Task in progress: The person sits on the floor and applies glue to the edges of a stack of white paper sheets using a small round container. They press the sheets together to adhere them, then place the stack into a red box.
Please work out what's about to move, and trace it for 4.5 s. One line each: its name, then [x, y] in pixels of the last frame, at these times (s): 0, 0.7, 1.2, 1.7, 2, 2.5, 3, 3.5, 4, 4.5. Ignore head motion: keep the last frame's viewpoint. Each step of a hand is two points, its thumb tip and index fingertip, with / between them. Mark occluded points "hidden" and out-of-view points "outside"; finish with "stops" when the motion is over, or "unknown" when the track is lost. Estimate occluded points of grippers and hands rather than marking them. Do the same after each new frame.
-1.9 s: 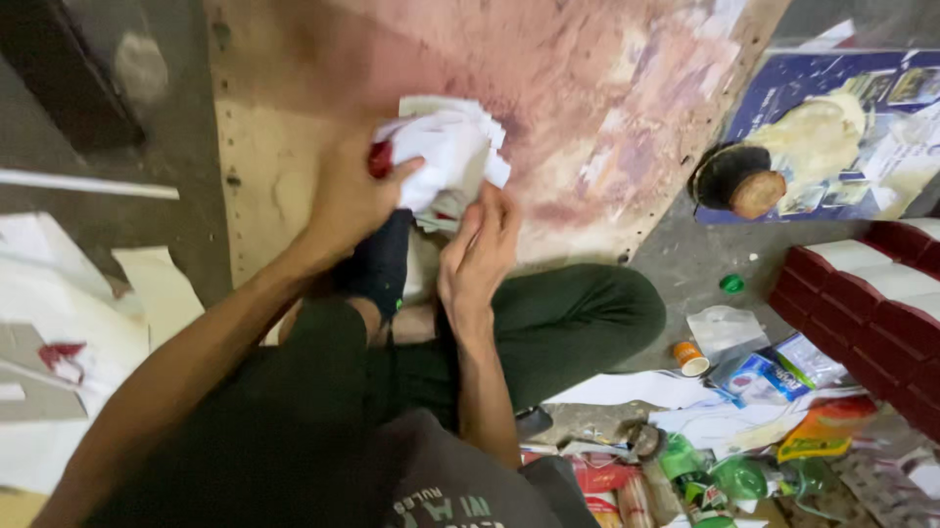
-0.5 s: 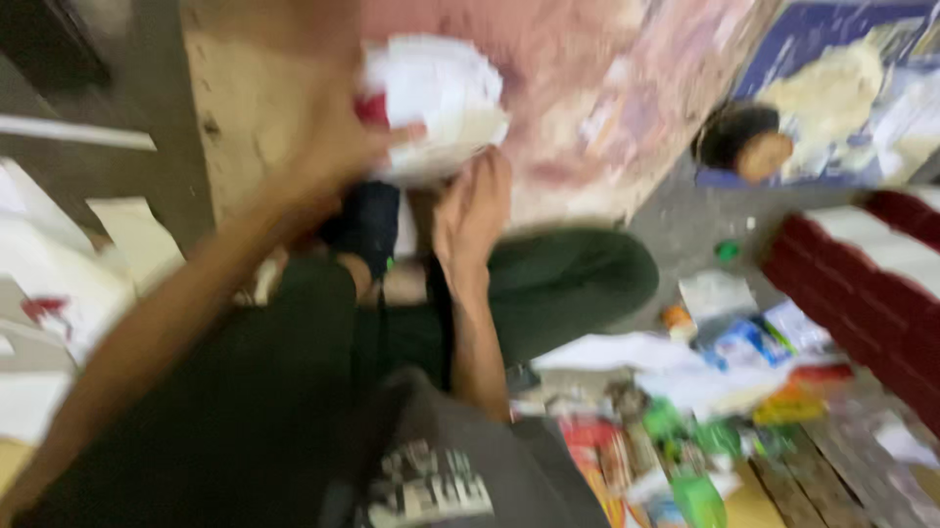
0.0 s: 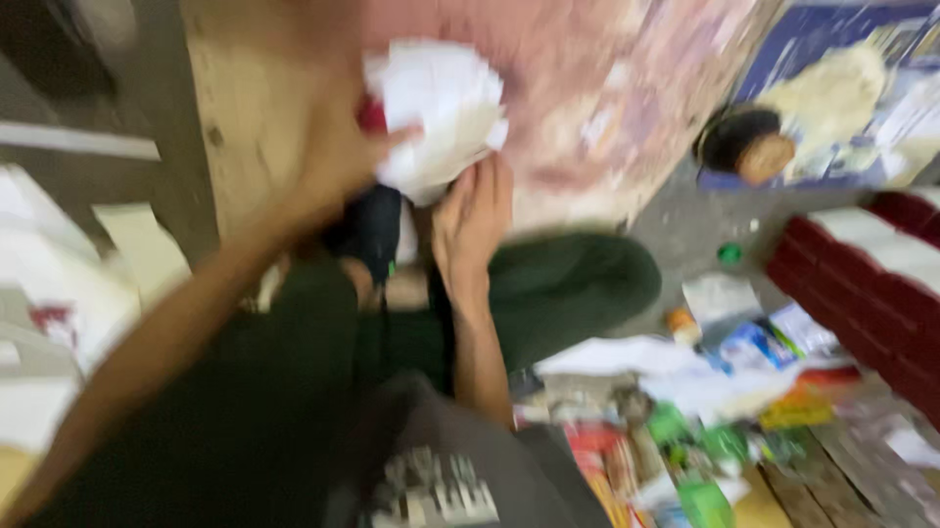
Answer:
stack of red and white paper sheets: [435, 117] [429, 109] [424, 102] [421, 92] [434, 113] [429, 109] [427, 106] [426, 108] [419, 96] [415, 94]
left hand: [409, 106]/[378, 78] [410, 102]/[388, 56] [411, 101]/[384, 48] [405, 92]/[380, 42] [411, 97]/[382, 41] [417, 105]/[390, 53] [413, 102]/[386, 52] [407, 89]/[373, 42] [402, 99]/[372, 94] [400, 101]/[379, 64]
right hand: [459, 166]/[477, 139] [458, 168]/[465, 149] [457, 173]/[467, 148] [455, 171]/[465, 140] [459, 164]/[468, 138] [462, 165]/[468, 138] [454, 165]/[464, 139] [453, 169]/[461, 149] stops

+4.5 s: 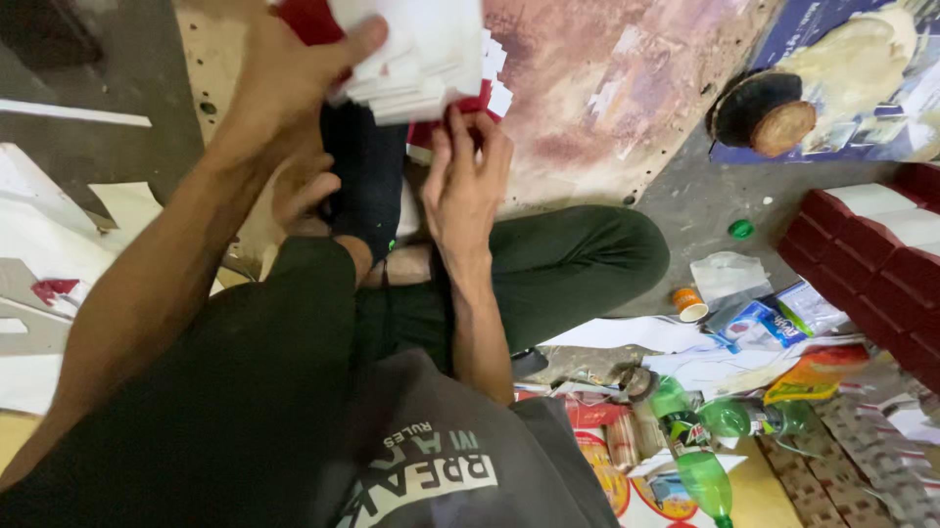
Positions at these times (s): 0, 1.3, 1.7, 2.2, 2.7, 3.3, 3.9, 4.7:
stack of red and white paper sheets: [416, 62] [436, 78] [412, 57] [441, 74] [447, 82] [452, 76] [452, 93] [452, 80]
left hand: [400, 69]/[378, 30] [407, 81]/[374, 27] [394, 67]/[377, 24] [406, 75]/[381, 49] [431, 157]/[425, 77] [423, 113]/[417, 41] [449, 141]/[459, 74] [429, 134]/[467, 11]
right hand: [449, 151]/[461, 117] [439, 147]/[457, 113] [447, 145]/[457, 124] [442, 142]/[454, 118] [453, 152]/[466, 142] [436, 143]/[457, 114] [478, 95]/[520, 30] [451, 111]/[494, 70]

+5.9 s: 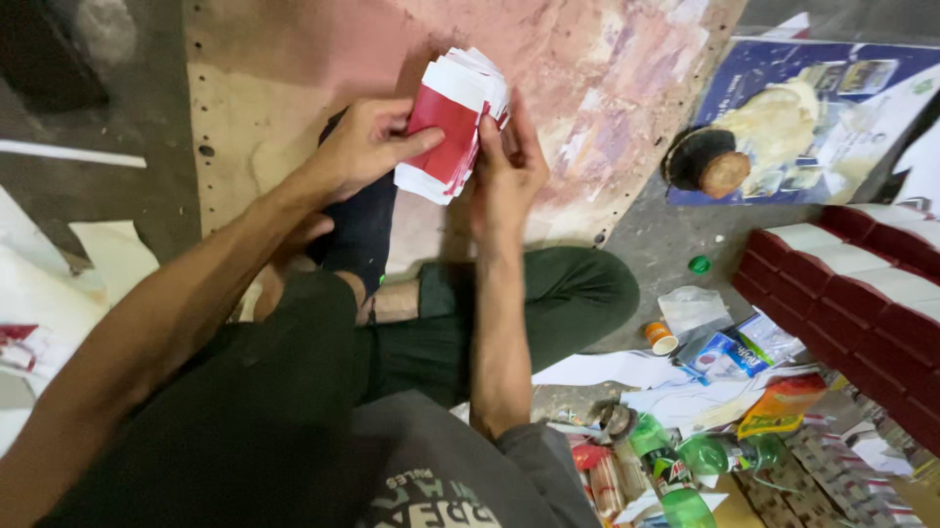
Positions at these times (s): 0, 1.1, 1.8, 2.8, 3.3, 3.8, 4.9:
stack of red and white paper sheets: [451, 125] [467, 129] [441, 125] [437, 102] [438, 97] hidden [434, 87]
left hand: [444, 136]/[449, 122] [450, 183]/[487, 79] [443, 130]/[441, 94] [442, 119]/[421, 31] [439, 112]/[422, 35] unknown
right hand: [471, 124]/[488, 90] [423, 210]/[487, 125] [492, 112]/[510, 79] [466, 184]/[533, 102] [438, 127]/[544, 100] [435, 145]/[514, 113] [446, 155]/[516, 120]

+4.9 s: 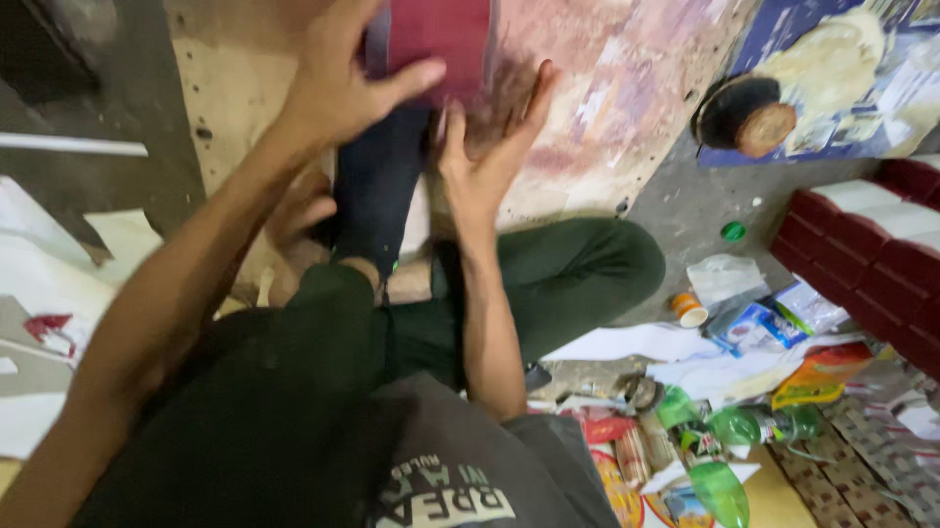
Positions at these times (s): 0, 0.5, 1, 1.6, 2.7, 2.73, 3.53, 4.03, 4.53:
stack of red and white paper sheets: [433, 47] [430, 50] [432, 62] [445, 74] [428, 83] [452, 76] [478, 41] [487, 62] [460, 60]
right hand: [452, 123]/[525, 79] [441, 127]/[526, 94] [445, 105]/[526, 55] [435, 113]/[504, 47] [459, 96]/[499, 42] [470, 90]/[517, 33] [658, 25]/[647, 11] [579, 118]/[505, 125] [502, 74]/[520, 43]

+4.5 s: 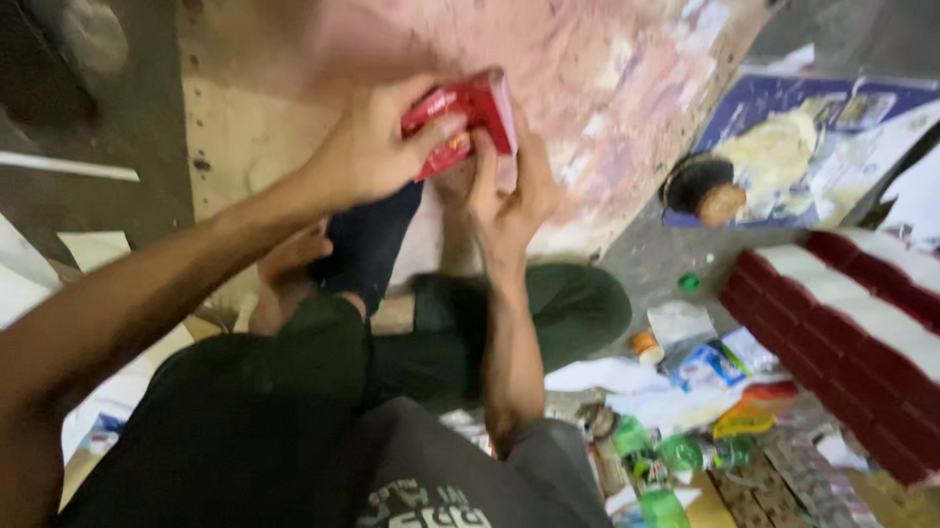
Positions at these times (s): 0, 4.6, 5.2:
stack of red and white paper sheets: [461, 120] [475, 141] [501, 135]
left hand: [458, 122]/[461, 90] outside [451, 115]/[477, 94]
right hand: [498, 135]/[517, 110] [501, 162]/[528, 122] [499, 132]/[550, 103]

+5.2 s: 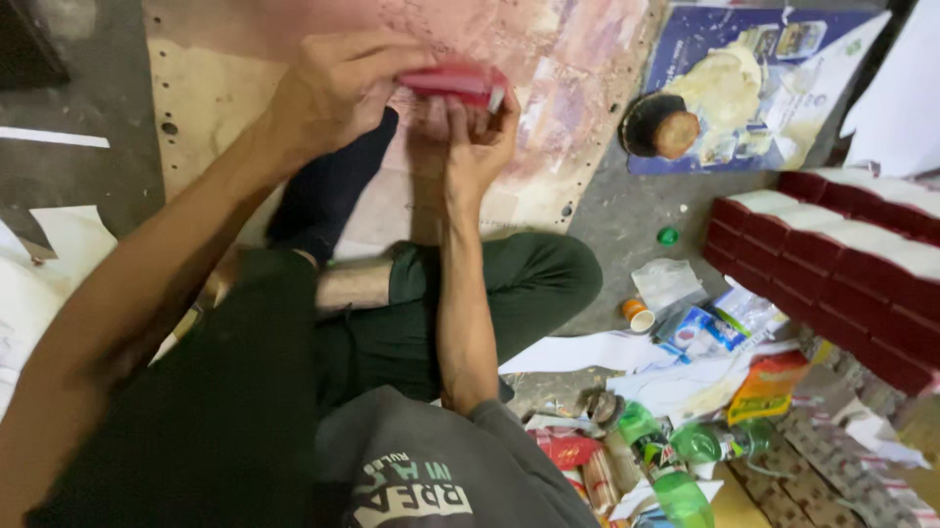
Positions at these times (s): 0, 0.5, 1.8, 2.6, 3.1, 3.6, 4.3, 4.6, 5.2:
stack of red and white paper sheets: [452, 84] [427, 79] [400, 101] [412, 100] [425, 111] [427, 123] [465, 122] [475, 114] [467, 102]
left hand: [402, 64]/[420, 35] [411, 90]/[420, 43] [404, 113]/[396, 91] [404, 123]/[393, 99] [397, 129]/[363, 114] [409, 134]/[389, 108] [446, 132]/[452, 100] [453, 137]/[444, 72] [409, 159]/[449, 136]
right hand: [451, 84]/[497, 55] [414, 80]/[490, 26] [444, 129]/[453, 123] [437, 126]/[444, 128] [436, 133]/[446, 134] [439, 136]/[448, 135] [461, 136]/[494, 129] [467, 134]/[503, 124] [483, 121]/[532, 103]

